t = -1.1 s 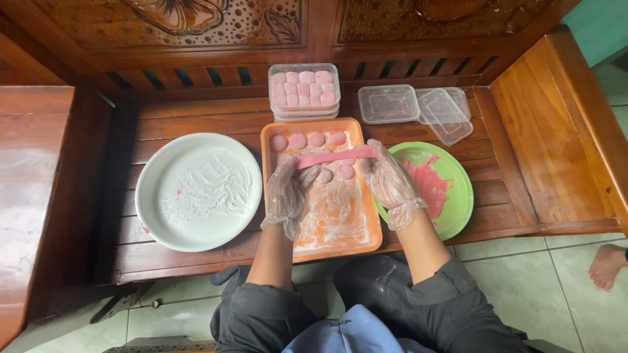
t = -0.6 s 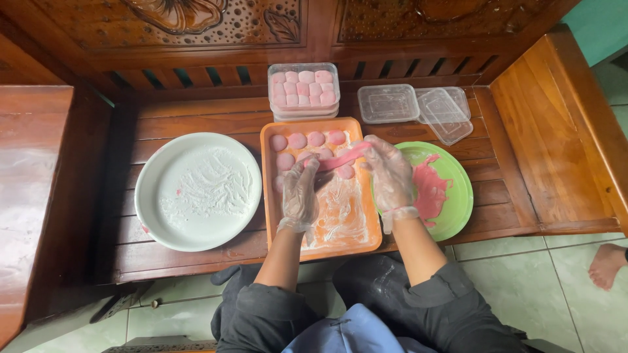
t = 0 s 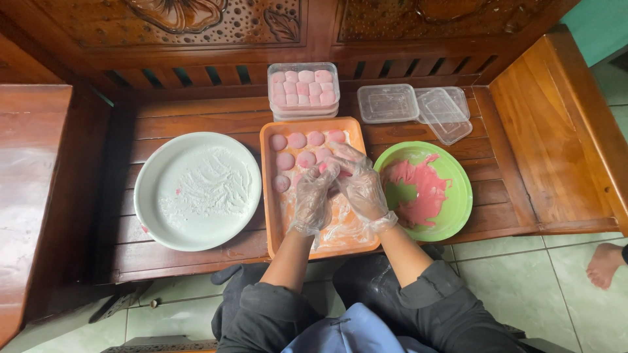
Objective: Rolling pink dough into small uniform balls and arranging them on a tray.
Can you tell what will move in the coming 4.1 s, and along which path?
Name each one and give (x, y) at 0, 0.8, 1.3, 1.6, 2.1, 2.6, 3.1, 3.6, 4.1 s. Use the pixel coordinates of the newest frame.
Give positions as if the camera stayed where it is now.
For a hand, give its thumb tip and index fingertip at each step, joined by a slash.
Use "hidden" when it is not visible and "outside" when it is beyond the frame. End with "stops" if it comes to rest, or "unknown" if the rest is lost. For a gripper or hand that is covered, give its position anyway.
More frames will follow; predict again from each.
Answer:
piece of pink dough: (332, 169) (338, 162) (336, 161) (336, 159) (341, 151) (337, 155) (333, 160) (341, 158) (340, 163)
left hand: (334, 164)/(332, 165) (329, 162)/(327, 157) (310, 156)/(311, 159) (302, 158)/(304, 158) (297, 150)/(306, 149) (347, 167)/(327, 143) (329, 166)/(324, 152) (328, 159)/(331, 159) (337, 161)/(334, 155)
right hand: (334, 163)/(343, 144) (337, 163)/(339, 146) (356, 158)/(361, 140) (369, 150)/(366, 137) (385, 139)/(371, 133) (369, 139)/(345, 142) (351, 160)/(336, 157) (329, 159)/(332, 153) (325, 163)/(334, 145)

